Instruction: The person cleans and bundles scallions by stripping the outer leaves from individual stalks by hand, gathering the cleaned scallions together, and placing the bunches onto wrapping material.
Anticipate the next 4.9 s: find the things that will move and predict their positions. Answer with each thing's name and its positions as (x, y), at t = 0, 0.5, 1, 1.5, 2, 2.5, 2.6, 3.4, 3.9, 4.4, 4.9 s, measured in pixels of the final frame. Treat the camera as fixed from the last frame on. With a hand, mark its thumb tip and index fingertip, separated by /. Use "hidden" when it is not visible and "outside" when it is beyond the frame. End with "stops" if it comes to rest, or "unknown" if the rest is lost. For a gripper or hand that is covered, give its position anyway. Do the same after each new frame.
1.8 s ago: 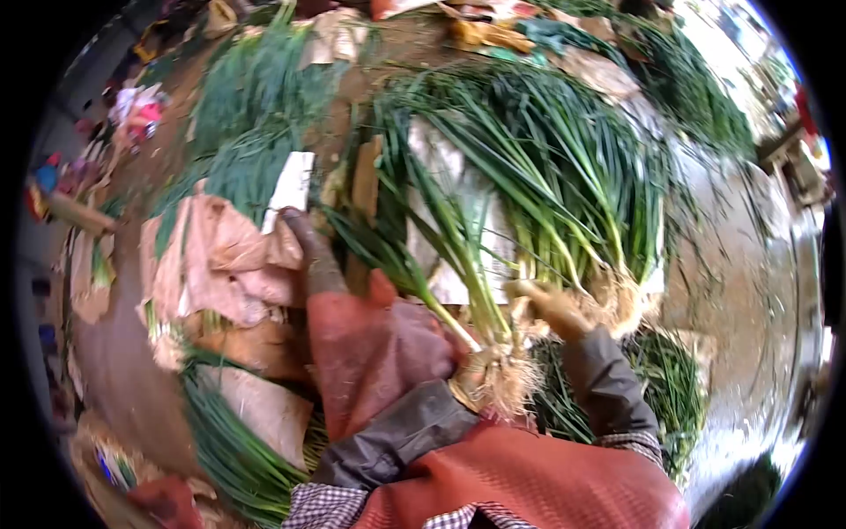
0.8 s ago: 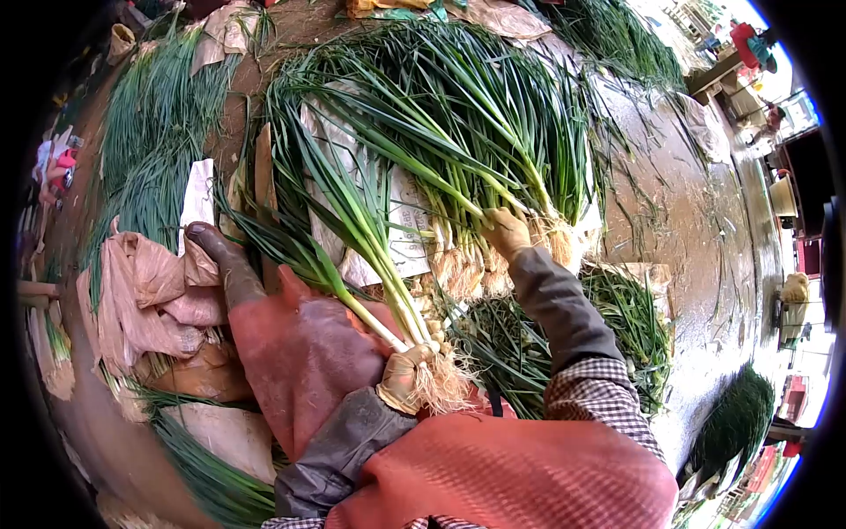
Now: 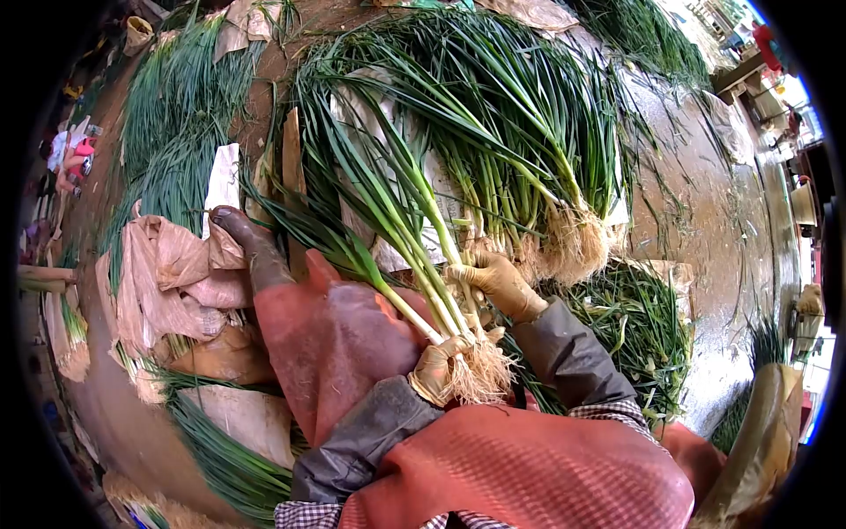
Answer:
bunch of scallions: (420, 267) (425, 267) (295, 281) (291, 304) (117, 437) hidden outside (242, 515) hidden hidden hidden
bunch of scallions: hidden hidden hidden hidden hidden hidden hidden hidden (489, 144) (465, 189) (432, 223)
left hand: (469, 343)/(480, 320) (443, 351)/(467, 320) (306, 371)/(340, 311) (297, 438)/(328, 368) unknown
right hand: (458, 268)/(454, 277) (513, 278)/(514, 261) (495, 193)/(479, 214) (415, 281)/(406, 284) (423, 250)/(417, 259) (418, 240)/(410, 244) (423, 250)/(415, 255) (567, 375)/(573, 379) (537, 201)/(546, 195) (475, 279)/(477, 285) (505, 307)/(504, 316)

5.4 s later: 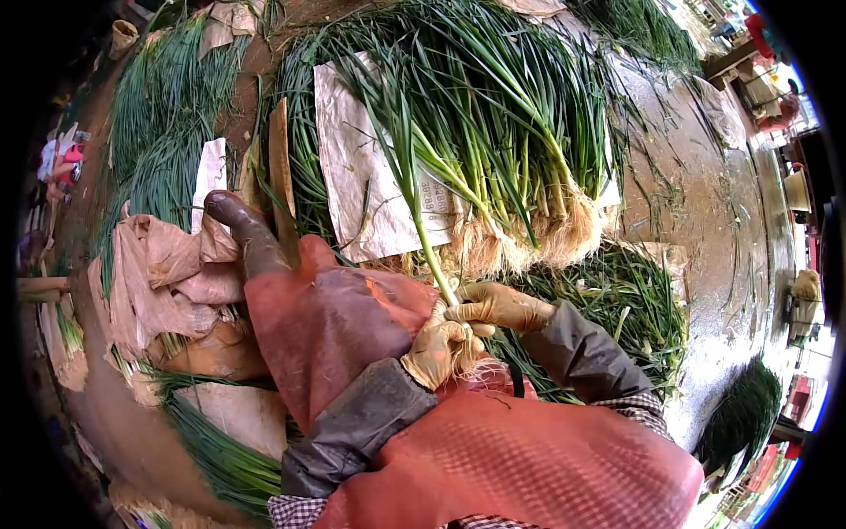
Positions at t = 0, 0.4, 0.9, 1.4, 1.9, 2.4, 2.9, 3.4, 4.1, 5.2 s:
bunch of scallions: (416, 218) (404, 213) (418, 212) (413, 216) (424, 237) (432, 222) (421, 226) (443, 230) (458, 231) (453, 234)
left hand: (466, 336)/(464, 289) (461, 322)/(466, 295) (473, 299)/(472, 284) (470, 305)/(471, 291) (484, 330)/(497, 315) (476, 308)/(497, 299) (482, 288)/(481, 273) (478, 302)/(486, 296) (477, 314)/(494, 309) (463, 316)/(482, 313)
right hand: (452, 313)/(452, 319) (527, 339)/(522, 330) (464, 249)/(466, 258) (572, 348)/(573, 339) (468, 314)/(477, 313) (564, 247)/(569, 242) (499, 234)/(488, 247) (537, 264)/(522, 270) (494, 269)/(481, 270) (523, 302)/(516, 306)

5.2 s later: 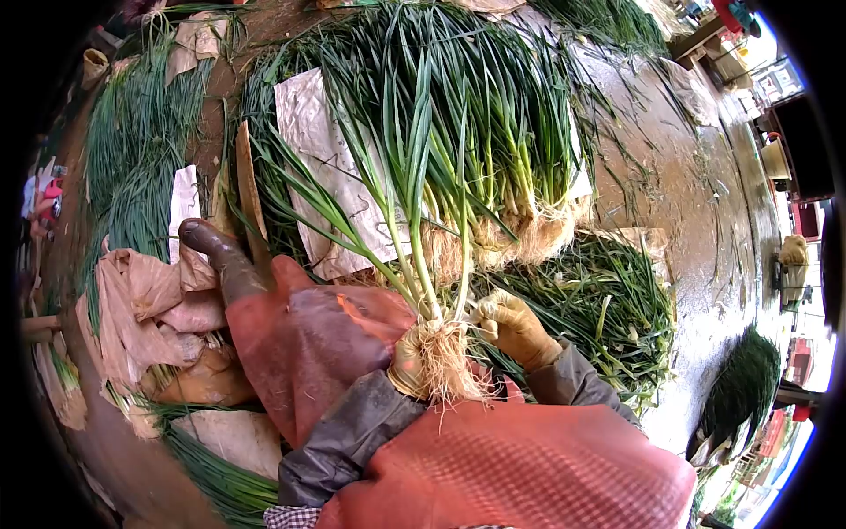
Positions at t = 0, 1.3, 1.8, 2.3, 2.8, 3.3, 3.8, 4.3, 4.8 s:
bunch of scallions: (415, 245) (420, 256) (404, 225) (399, 223) (406, 228) (408, 247) (412, 246) (402, 234) (414, 243)
left hand: (432, 325)/(452, 320) (464, 333)/(463, 316) (431, 343)/(449, 317) (465, 301)/(462, 288) (448, 305)/(452, 297) (456, 320)/(456, 306) (443, 331)/(460, 321) (459, 332)/(462, 312) (456, 322)/(470, 320)
right hand: (491, 306)/(484, 310) (487, 315)/(478, 316) (567, 310)/(569, 315) (470, 250)/(478, 250) (512, 217)/(519, 207) (502, 281)/(501, 285) (476, 312)/(474, 321) (508, 205)/(509, 212) (462, 278)/(449, 284)

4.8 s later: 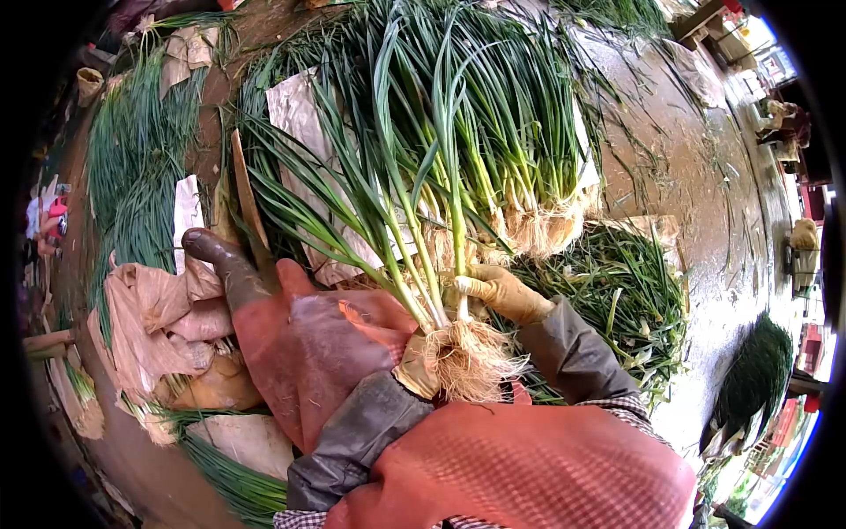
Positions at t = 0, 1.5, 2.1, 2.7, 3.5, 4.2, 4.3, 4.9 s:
bunch of scallions: (410, 249) (405, 239) (362, 245) (377, 227) (359, 242) (372, 247) (373, 253) (368, 255)
left hand: (455, 329)/(471, 325) (421, 325)/(453, 300) (426, 329)/(438, 303) (446, 299)/(457, 281) (405, 329)/(421, 305) (426, 336)/(445, 307) (426, 341)/(445, 308) (412, 350)/(436, 310)
right hand: (460, 284)/(448, 290) (537, 347)/(536, 343) (486, 217)/(491, 221) (454, 240)/(458, 224) (427, 267)/(417, 273) (568, 340)/(578, 343) (516, 255)/(514, 259) (446, 203)/(439, 202)

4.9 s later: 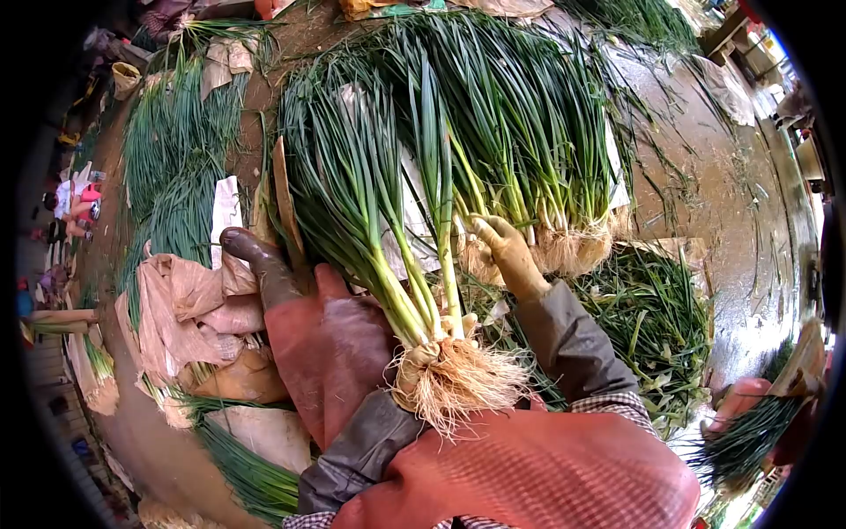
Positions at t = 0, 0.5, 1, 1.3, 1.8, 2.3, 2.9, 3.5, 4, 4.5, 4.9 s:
bunch of scallions: (403, 264) (274, 319) outside outside outside (264, 527) hidden hidden hidden hidden hidden
bunch of scallions: hidden hidden hidden hidden hidden hidden (439, 132) (430, 224) (434, 235) (430, 247) (441, 257)
left hand: (438, 355)/(463, 320) (273, 448)/(308, 386) outside outside outside outside (449, 336)/(461, 300) (471, 314)/(465, 297) (481, 345)/(478, 326) (473, 340)/(484, 323) (482, 348)/(491, 323)
right hand: (478, 220)/(473, 218) (480, 197)/(462, 218) (247, 331)/(254, 340) (275, 336)/(278, 344) (351, 275)/(350, 280) (495, 287)/(487, 293) (466, 204)/(473, 200) (478, 277)/(474, 282) (469, 281)/(473, 285) (475, 307)/(471, 315) (492, 313)/(481, 320)

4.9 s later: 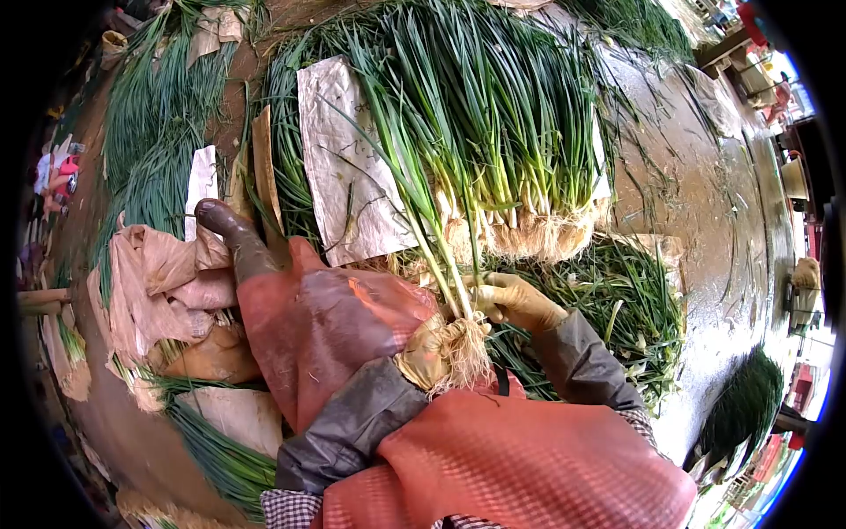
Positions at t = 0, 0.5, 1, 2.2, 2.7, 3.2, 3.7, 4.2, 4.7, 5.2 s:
bunch of scallions: (430, 227) (417, 227) (414, 231) (388, 215) (363, 208) (373, 217) (387, 228) (390, 235) (393, 237) (384, 235)
left hand: (468, 322)/(477, 298) (458, 322)/(464, 306) (460, 326)/(469, 310) (438, 287)/(456, 285) (422, 280)/(434, 262) (444, 287)/(440, 270) (440, 302)/(441, 289) (443, 318)/(452, 310) (439, 318)/(449, 309) (450, 317)/(451, 303)
right hand: (479, 287)/(466, 294) (548, 354)/(543, 353) (476, 303)/(473, 311) (477, 252)/(474, 223) (505, 282)/(508, 281) (435, 244)/(435, 256) (491, 261)/(480, 261) (444, 252)/(444, 257) (474, 261)/(462, 239) (434, 247)/(438, 248)

